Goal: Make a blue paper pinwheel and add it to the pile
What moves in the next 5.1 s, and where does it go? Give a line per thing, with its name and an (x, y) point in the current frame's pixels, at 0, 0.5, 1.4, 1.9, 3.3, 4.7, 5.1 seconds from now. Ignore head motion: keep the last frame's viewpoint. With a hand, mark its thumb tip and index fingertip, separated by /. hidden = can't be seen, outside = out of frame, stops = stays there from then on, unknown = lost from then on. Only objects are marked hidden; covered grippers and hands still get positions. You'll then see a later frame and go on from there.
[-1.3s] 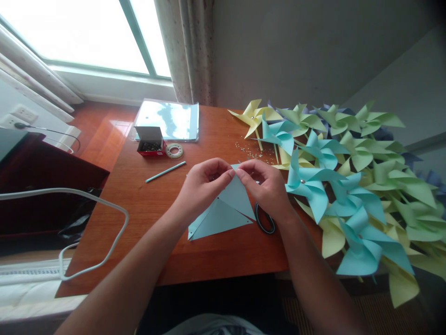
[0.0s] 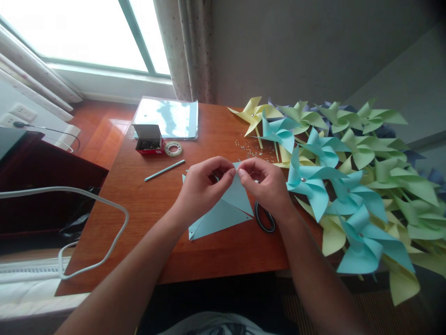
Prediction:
light blue slit paper square: (224, 207) (225, 207) (225, 205) (224, 202) (223, 197) (222, 199) (226, 202)
left hand: (237, 173)/(235, 179) (236, 173)/(234, 176) (234, 173)/(232, 175) (230, 166)/(228, 167) (229, 165)/(226, 165) (230, 165)/(229, 169) (235, 168)/(233, 173)
right hand: (237, 172)/(238, 174) (237, 171)/(239, 175) (237, 171)/(236, 173) (235, 172)/(233, 169) (235, 173)/(230, 165) (235, 175)/(226, 164) (246, 164)/(241, 163)

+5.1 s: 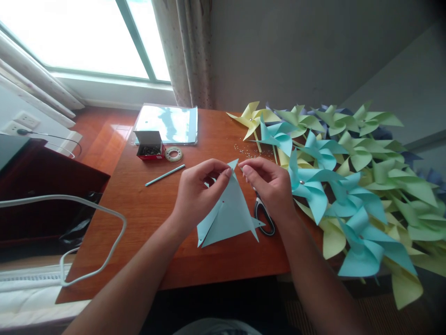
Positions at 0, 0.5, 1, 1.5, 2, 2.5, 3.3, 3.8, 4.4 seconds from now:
light blue slit paper square: (225, 207) (226, 211) (224, 211) (222, 212) (221, 213) (223, 215) stops
black-handled scissors: (259, 203) (259, 203) (259, 203) (262, 193) (262, 192) (257, 198) (259, 201) (259, 200) (271, 191)
left hand: (233, 172)/(232, 178) (239, 178)/(237, 181) (239, 178)/(235, 182) (238, 176)/(233, 183) (237, 176)/(233, 182) (241, 181)/(239, 184) (243, 185)/(245, 187) (243, 185)/(245, 187) (244, 183)/(237, 187)
right hand: (244, 169)/(239, 168) (238, 173)/(238, 175) (237, 173)/(237, 175) (272, 205)/(273, 189) (268, 209)/(270, 188) (255, 219)/(258, 190) (262, 217)/(261, 191) (263, 214)/(262, 190) (270, 201)/(264, 194)

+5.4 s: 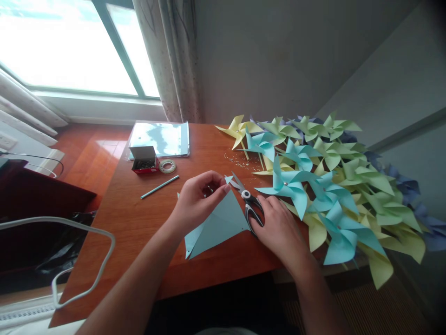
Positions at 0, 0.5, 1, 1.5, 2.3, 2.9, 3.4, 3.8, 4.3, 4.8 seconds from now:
light blue slit paper square: (215, 220) (213, 216) (214, 210) (214, 205) (215, 208) stops
black-handled scissors: (249, 199) (246, 198) (244, 189) (241, 186) (230, 168) stops
left hand: (232, 187)/(224, 193) (231, 186)/(224, 190) (229, 183)/(222, 188) (224, 178)/(217, 184) (211, 170)/(207, 175) (221, 179)/(219, 179) (226, 181)/(221, 177) (221, 179)/(219, 178) (221, 180)/(218, 180) (223, 181)/(220, 184)
right hand: (254, 213)/(256, 197) (251, 214)/(251, 199) (243, 206)/(250, 190) (244, 205)/(246, 192) (239, 164)/(221, 177) (222, 187)/(217, 185) (225, 185)/(220, 184) (226, 186)/(221, 183) (224, 187)/(218, 186) (227, 181)/(228, 181)

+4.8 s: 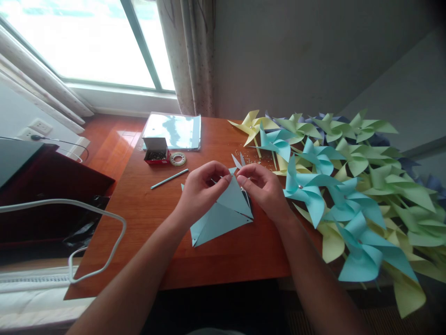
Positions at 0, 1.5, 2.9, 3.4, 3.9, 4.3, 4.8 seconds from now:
light blue slit paper square: (222, 208) (241, 181) (243, 175) stops
left hand: (233, 178)/(229, 181) (223, 166)/(222, 166) (164, 146)/(164, 147) (159, 153)/(158, 159) (160, 155)/(157, 160) (157, 153)/(152, 157) (172, 144)/(171, 144)
right hand: (237, 178)/(238, 179) (276, 160)/(273, 163) (254, 165)/(256, 164) (250, 169)/(250, 166) stops

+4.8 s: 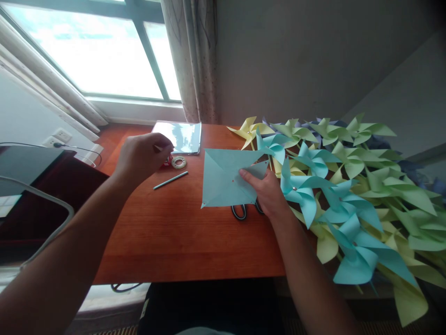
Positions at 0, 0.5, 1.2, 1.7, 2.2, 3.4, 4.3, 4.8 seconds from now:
light blue slit paper square: (233, 178) (230, 183) (222, 187) (224, 188) (225, 187) (230, 182) (222, 177) (216, 170)
small metal pin: (171, 149) hidden hidden (228, 188) (229, 186) (233, 182) (225, 174) (219, 170)
left hand: (173, 148)/(172, 149) (221, 179)/(223, 176) (225, 176)/(234, 183) (225, 181)/(228, 177) (227, 182)/(229, 179) (224, 180)/(226, 182) (216, 175)/(217, 175) (214, 173)/(210, 178)
right hand: (240, 170)/(243, 169) (242, 171)/(243, 170) (230, 175)/(233, 179) (232, 175)/(237, 179) (233, 175)/(240, 180) (238, 171)/(240, 172) (248, 169)/(253, 155) (198, 213)/(198, 207)

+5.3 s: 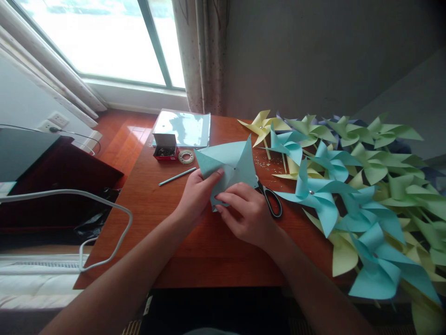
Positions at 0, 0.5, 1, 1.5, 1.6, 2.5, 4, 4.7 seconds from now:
left hand: (229, 172)/(224, 175) (227, 172)/(221, 176) (226, 172)/(220, 175) (228, 172)/(222, 176) (227, 171)/(223, 174) (227, 170)/(229, 175) (239, 182)/(231, 181) (227, 172)/(221, 165)
right hand: (219, 207)/(214, 203) (217, 206)/(212, 201) (217, 206)/(213, 207) (217, 205)/(213, 207) (219, 204)/(214, 205) (241, 180)/(239, 184) (240, 183)/(239, 187) (253, 193)/(241, 194)

